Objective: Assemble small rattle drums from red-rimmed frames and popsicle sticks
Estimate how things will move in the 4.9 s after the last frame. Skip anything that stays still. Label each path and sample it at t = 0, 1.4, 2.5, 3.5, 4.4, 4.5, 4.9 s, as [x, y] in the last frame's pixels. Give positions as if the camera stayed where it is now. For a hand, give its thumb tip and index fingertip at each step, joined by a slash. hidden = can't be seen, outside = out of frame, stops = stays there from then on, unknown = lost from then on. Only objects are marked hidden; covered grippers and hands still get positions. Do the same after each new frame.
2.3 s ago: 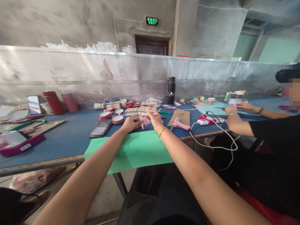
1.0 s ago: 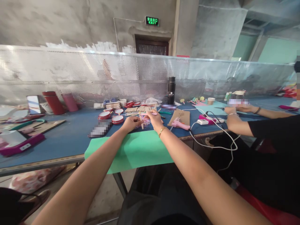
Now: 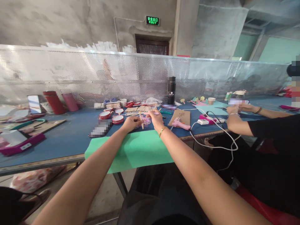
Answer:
wooden popsicle stick: [142, 122] [142, 122] [142, 122] [142, 122] [141, 113] [143, 113] [141, 117]
pink marker pen: hidden [151, 114] [151, 114] [147, 116] [150, 108] [151, 108] [149, 105]
left hand: [144, 121]/[141, 124] [145, 121]/[141, 124] [144, 121]/[141, 124] [143, 122]/[140, 126] [143, 116]/[141, 121] [143, 115]/[142, 119] [144, 119]/[142, 123]

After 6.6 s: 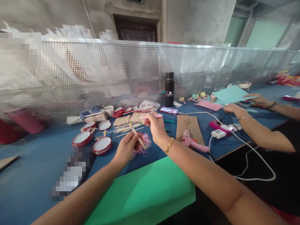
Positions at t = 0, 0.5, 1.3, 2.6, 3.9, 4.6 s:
wooden popsicle stick: [137, 135] [140, 147] stops
pink marker pen: [151, 116] [146, 128] [149, 135] [148, 136] stops
left hand: [141, 133]/[141, 137] [144, 144]/[145, 151] [144, 145]/[142, 153] stops
right hand: [147, 115]/[146, 120] [141, 126]/[141, 129] [145, 134]/[147, 138] [145, 135]/[146, 140] stops

